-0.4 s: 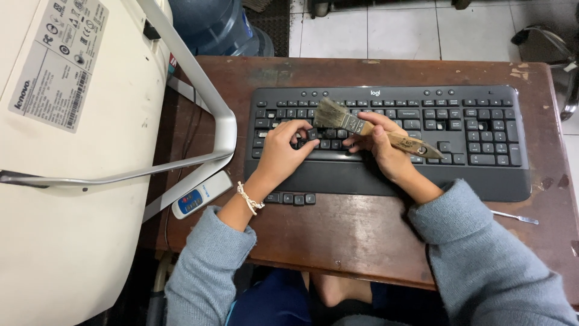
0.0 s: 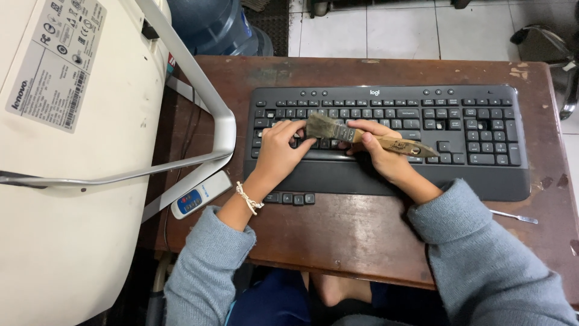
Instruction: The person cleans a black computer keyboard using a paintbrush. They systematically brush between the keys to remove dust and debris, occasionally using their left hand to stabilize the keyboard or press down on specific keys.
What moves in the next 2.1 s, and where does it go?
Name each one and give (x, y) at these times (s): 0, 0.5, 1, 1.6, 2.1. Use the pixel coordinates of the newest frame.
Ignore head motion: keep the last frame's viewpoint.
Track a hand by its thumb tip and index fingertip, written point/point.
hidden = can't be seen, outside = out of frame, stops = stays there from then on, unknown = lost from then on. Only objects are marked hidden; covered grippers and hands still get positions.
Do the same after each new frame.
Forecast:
right hand: (364, 131)/(349, 124) (370, 126)/(352, 122) (375, 125)/(353, 124) (377, 125)/(355, 121) (377, 122)/(359, 114)

